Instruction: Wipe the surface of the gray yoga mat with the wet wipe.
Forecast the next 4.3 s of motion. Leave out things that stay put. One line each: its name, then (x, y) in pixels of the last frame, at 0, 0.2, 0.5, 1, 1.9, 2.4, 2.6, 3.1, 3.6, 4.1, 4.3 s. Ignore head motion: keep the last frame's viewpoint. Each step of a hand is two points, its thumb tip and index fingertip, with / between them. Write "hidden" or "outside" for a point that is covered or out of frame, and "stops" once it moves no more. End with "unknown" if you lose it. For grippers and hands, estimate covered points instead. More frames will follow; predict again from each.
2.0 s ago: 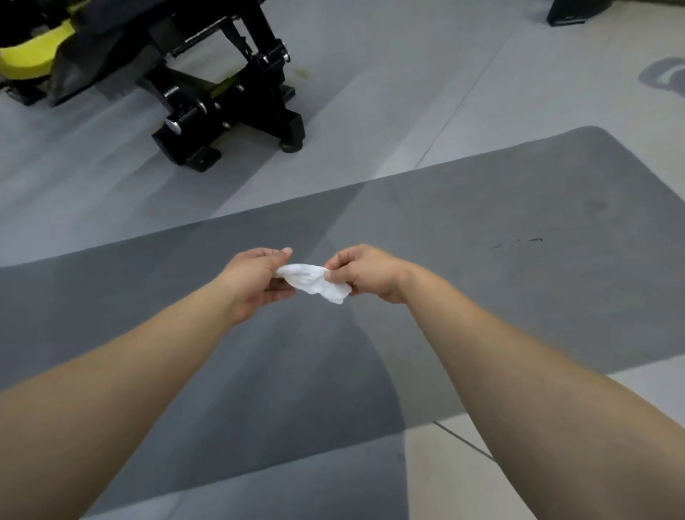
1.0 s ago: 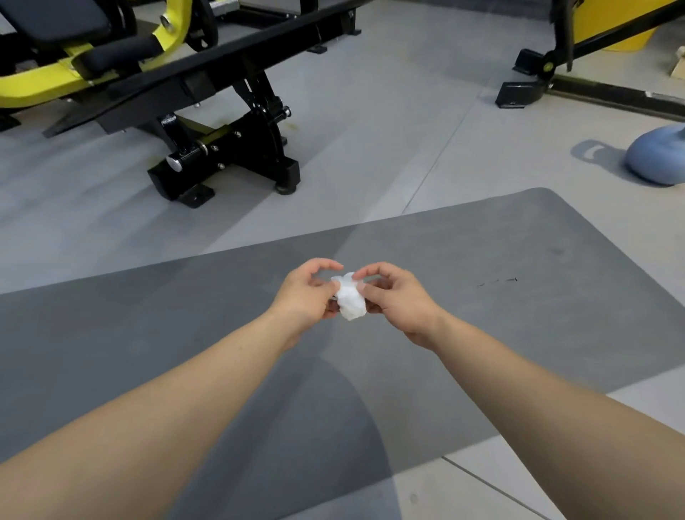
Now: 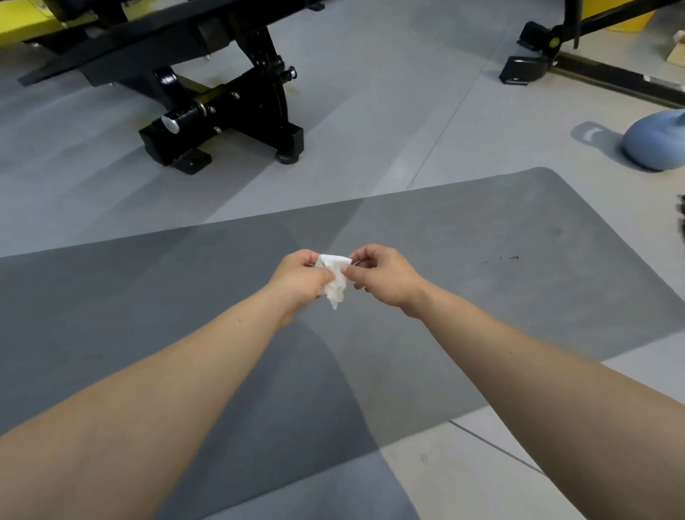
white wet wipe: (334, 278) (332, 277) (332, 297) (328, 349) (413, 355) (392, 334) (394, 323) (383, 302) (319, 272) (345, 262) (334, 250)
left hand: (331, 280)/(329, 270) (327, 278)/(330, 270) (327, 298)/(335, 299) (326, 355)/(325, 348) (413, 378)/(414, 370) (386, 358)/(389, 342) (395, 341)/(397, 340) (376, 316)/(379, 306) (311, 283)/(316, 279) (331, 276)/(337, 267) (326, 259)/(329, 254)
right hand: (343, 268)/(348, 266) (370, 278)/(376, 279) (385, 300)/(389, 281) (405, 324)/(401, 308) (405, 312)/(398, 287) (406, 309)/(399, 287) (411, 305)/(402, 286) (411, 306)/(401, 287) stops

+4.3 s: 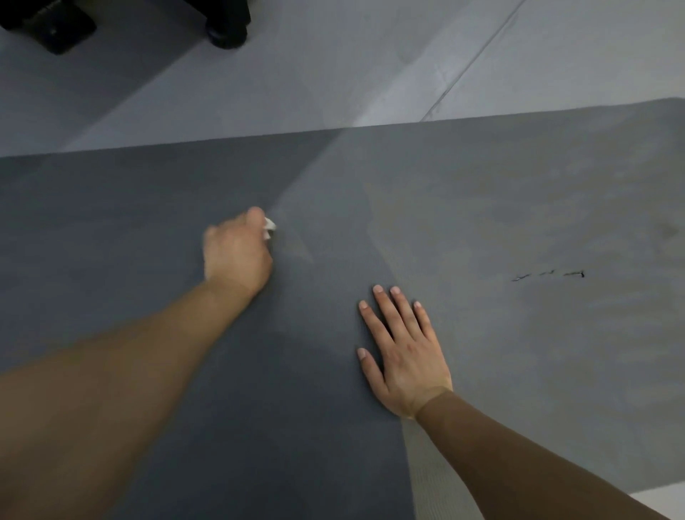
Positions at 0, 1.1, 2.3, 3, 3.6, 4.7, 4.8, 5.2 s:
white wet wipe: (269, 227) (321, 196) (305, 264) (305, 338) (275, 244) (285, 155) (335, 145) (259, 147)
left hand: (253, 242)/(260, 233) (299, 213)/(311, 203) (305, 250)/(311, 251) (284, 328)/(281, 335) (240, 248)/(246, 236) (243, 175)/(229, 147) stops
right hand: (364, 349)/(369, 303) (364, 349)/(368, 305) (363, 350)/(365, 306) (312, 339)/(305, 330) (281, 256)/(296, 226) (299, 176)/(295, 162) (344, 154)/(344, 150) (278, 166)/(270, 153)

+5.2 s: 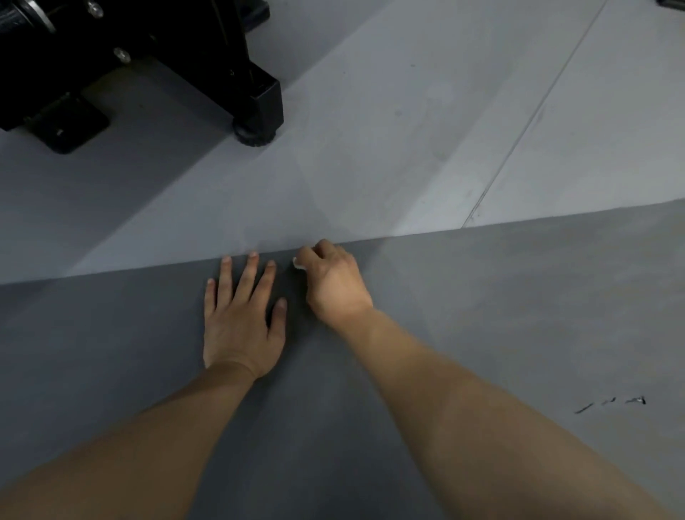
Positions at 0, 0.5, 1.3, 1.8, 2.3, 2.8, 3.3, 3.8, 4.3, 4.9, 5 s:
white wet wipe: (296, 263) (409, 248) (380, 293) (517, 306) (399, 340) (390, 379) (547, 397) (464, 439) outside (475, 506) outside
left hand: (278, 299)/(265, 264) (290, 312)/(279, 271) (324, 361)/(322, 295) (378, 452)/(365, 323) (377, 450)/(364, 323) (375, 441)/(373, 336) outside/(379, 393) outside/(396, 435) outside/(419, 435) outside/(460, 456) outside/(459, 455)
right hand: (316, 283)/(309, 269) (416, 262)/(411, 257) (392, 300)/(388, 294) (534, 320)/(529, 314) (418, 365)/(416, 352) (393, 408)/(397, 388) (561, 418)/(555, 411) (481, 463)/(475, 453) outside outside outside

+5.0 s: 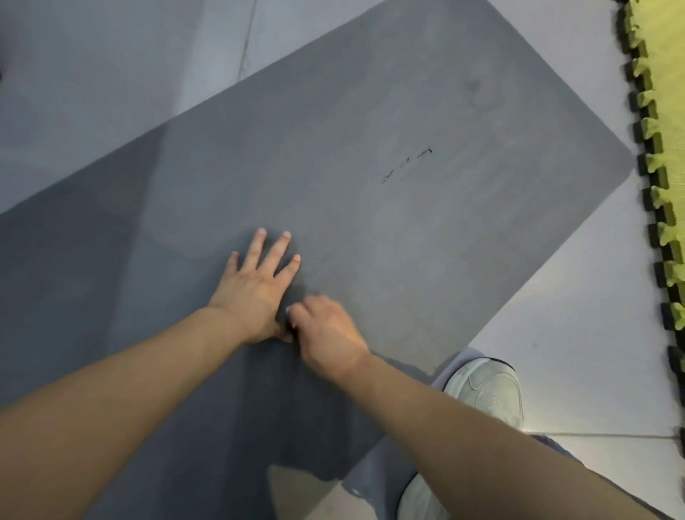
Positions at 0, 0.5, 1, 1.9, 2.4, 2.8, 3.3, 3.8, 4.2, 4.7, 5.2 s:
white wet wipe: (290, 314) (386, 237) (380, 265) (389, 286) (350, 348) (411, 300) (467, 277) (456, 304) (441, 325) (499, 261) (540, 228)
left hand: (295, 334)/(298, 251) (313, 359)/(306, 256) (309, 363)/(327, 276) (341, 378)/(339, 305) (348, 402)/(355, 296) (371, 377)/(376, 289) (396, 358)/(415, 282) (405, 336)/(427, 258) (428, 311)/(436, 264) (468, 314)/(453, 252) (472, 291)/(480, 238)
right hand: (301, 325)/(300, 323) (399, 253)/(392, 250) (397, 276)/(389, 271) (403, 284)/(395, 281) (365, 364)/(360, 354) (424, 313)/(415, 307) (487, 289)/(479, 286) (470, 310)/(463, 307) (456, 333)/(450, 329) (510, 275)/(506, 271) (552, 243)/(555, 234)

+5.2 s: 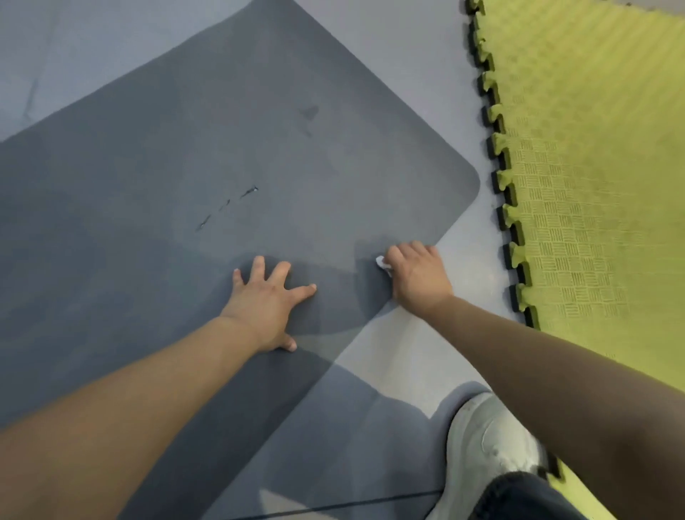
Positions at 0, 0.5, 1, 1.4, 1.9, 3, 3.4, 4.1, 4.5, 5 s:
white wet wipe: (383, 264) (376, 266) (380, 275) (404, 239) (453, 187) (435, 171) (376, 205) (362, 185) (361, 160) (371, 134)
left hand: (299, 346)/(313, 282) (302, 333)/(311, 285) (348, 317)/(368, 228) (369, 278)/(378, 228) (360, 279)/(386, 197) (380, 253)/(369, 169) (349, 225)/(360, 163) (325, 229)/(334, 145) (326, 226)/(331, 147) (323, 228)/(326, 151)
right hand: (398, 278)/(395, 270) (393, 269)/(383, 267) (394, 283)/(389, 276) (416, 250)/(409, 247) (469, 192)/(464, 194) (449, 179)/(446, 176) (389, 217)/(384, 214) (378, 194)/(373, 190) (371, 170)/(365, 168) (381, 144)/(374, 144)

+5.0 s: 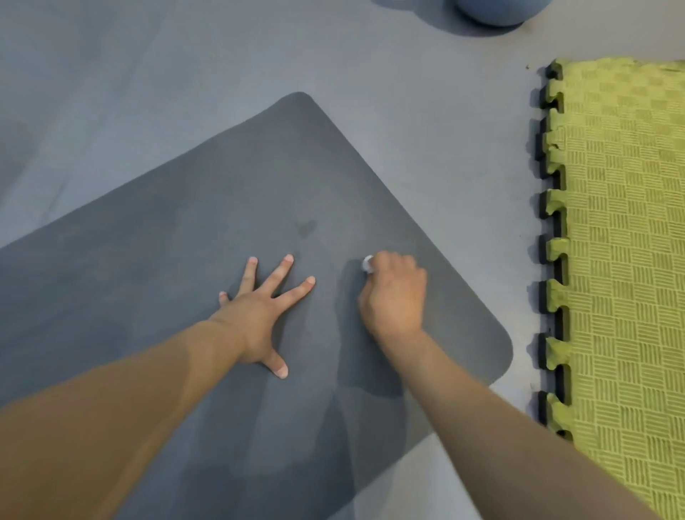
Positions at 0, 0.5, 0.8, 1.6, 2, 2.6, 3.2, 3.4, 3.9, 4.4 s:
white wet wipe: (368, 264) (303, 304) (304, 301) (263, 312) (223, 347) (168, 426) (156, 476) (277, 379) (189, 477) (205, 472)
left hand: (283, 380)/(310, 278) (278, 381)/(306, 281) (244, 369)/(257, 298) (146, 387)/(168, 333) (133, 451)/(161, 340) (132, 455)/(173, 385) (149, 493)/(176, 387) (149, 494)/(175, 388) (152, 489)/(176, 388) (153, 474)/(178, 390)
right hand: (379, 279)/(373, 275) (312, 312)/(302, 286) (316, 307)/(310, 303) (273, 333)/(269, 325) (244, 372)/(236, 361) (188, 447)/(182, 438) (172, 491)/(169, 481) (295, 393)/(293, 392) (210, 489)/(201, 482) (218, 490)/(215, 481)

